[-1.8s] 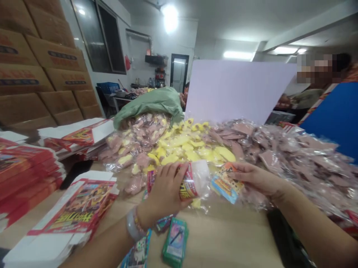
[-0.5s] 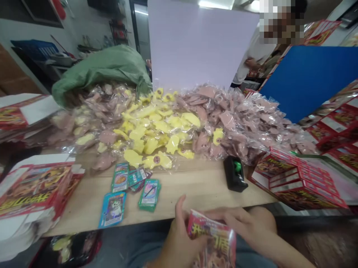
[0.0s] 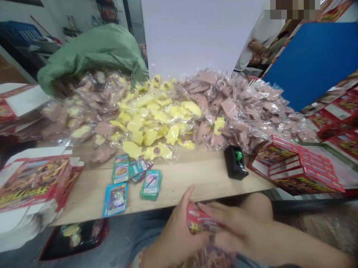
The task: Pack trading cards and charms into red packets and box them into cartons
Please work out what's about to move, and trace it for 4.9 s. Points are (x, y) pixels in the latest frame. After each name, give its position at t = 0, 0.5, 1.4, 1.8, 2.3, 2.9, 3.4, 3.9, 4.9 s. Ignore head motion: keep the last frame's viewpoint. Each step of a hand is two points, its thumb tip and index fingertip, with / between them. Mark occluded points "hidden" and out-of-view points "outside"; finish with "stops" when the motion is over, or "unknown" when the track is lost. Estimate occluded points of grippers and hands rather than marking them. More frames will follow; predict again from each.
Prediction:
red printed packet box: (208, 237) (219, 165) (220, 181) (254, 166) (285, 153) (276, 153) (281, 152) stops
red printed packet box: (29, 184) (29, 184) (29, 184) (77, 188) (135, 194) (205, 200) (219, 221) (226, 223) (210, 171)
left hand: (205, 233)/(192, 187) (215, 167)/(223, 161) (209, 185)/(212, 159) unknown
right hand: (212, 247)/(192, 213) (240, 165)/(241, 168) (216, 186)/(221, 172) unknown

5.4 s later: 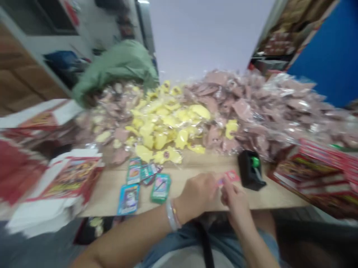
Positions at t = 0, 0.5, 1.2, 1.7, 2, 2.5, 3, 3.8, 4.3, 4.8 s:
red printed packet box: (227, 182) (209, 178) (202, 175) (202, 175) (202, 175) (202, 175) (202, 175) (224, 187) (108, 206) (118, 188)
bunch of trading cards with wrapped charm: hidden hidden hidden hidden hidden hidden (159, 157) (260, 187) (153, 146) (114, 135)
right hand: (226, 186)/(229, 194) (179, 180)/(181, 173) (144, 177)/(138, 173) (148, 180)/(147, 174) (151, 176)/(150, 176) (151, 174)/(150, 173) (161, 158)/(162, 162) (260, 184)/(255, 180) (155, 140)/(156, 144) (114, 131)/(116, 130)

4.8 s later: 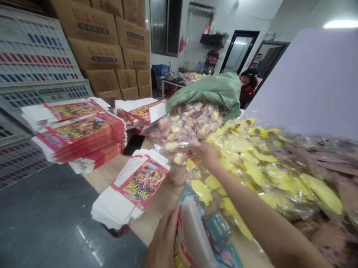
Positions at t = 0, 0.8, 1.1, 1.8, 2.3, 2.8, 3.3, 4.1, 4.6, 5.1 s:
red printed packet box: (193, 238) outside outside hidden hidden hidden outside outside outside hidden
bunch of trading cards with wrapped charm: (193, 155) outside outside hidden hidden hidden hidden hidden hidden hidden
left hand: outside/(184, 214) outside outside unknown
right hand: (196, 151)/(196, 150) outside outside unknown

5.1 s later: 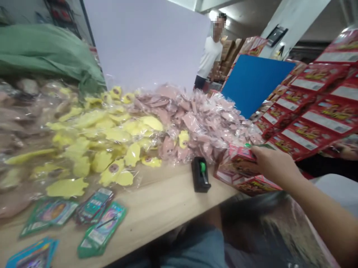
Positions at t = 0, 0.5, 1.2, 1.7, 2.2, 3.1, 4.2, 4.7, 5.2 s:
red printed packet box: (238, 162) (234, 164) (230, 165) (230, 165) (230, 165) (230, 165) hidden hidden hidden
red printed packet box: hidden hidden outside outside outside (172, 194) (145, 203) stops
right hand: (237, 160)/(249, 158) (235, 163)/(235, 148) (181, 217)/(166, 217) (165, 245)/(155, 237) (198, 208)/(194, 191) (199, 201)/(198, 208) (91, 212)/(98, 202) (86, 218)/(91, 212) (91, 207)/(94, 211)

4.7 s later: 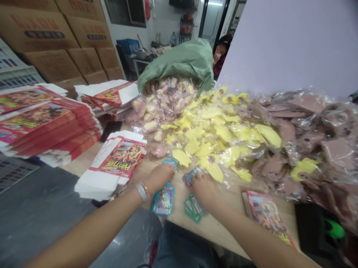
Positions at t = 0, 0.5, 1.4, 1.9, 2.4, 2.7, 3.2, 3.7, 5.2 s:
red printed packet box: (267, 217) (267, 217) (267, 217) (267, 217) (285, 231) (294, 234) (291, 222) outside outside
bunch of trading cards with wrapped charm: hidden hidden hidden (215, 149) outside outside (337, 254) hidden hidden
right hand: (193, 186)/(193, 182) (202, 181)/(201, 185) unknown

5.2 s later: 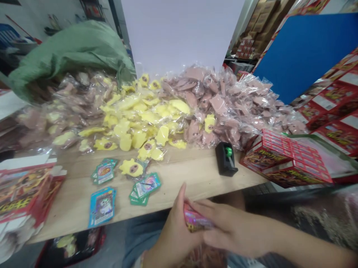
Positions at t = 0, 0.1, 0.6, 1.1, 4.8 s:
red printed packet box: (201, 237) (196, 236) (205, 234) (211, 169) (268, 152)
red printed packet box: (21, 194) (21, 194) (21, 194) hidden (233, 215)
left hand: (207, 233)/(183, 186) (206, 227)/(191, 187) (205, 222)/(208, 202) (208, 173)/(210, 168) (273, 225)/(264, 189)
right hand: (200, 231)/(186, 209) (203, 225)/(192, 201) (233, 222)/(220, 219) (233, 161)/(230, 163) (265, 143)/(262, 137)

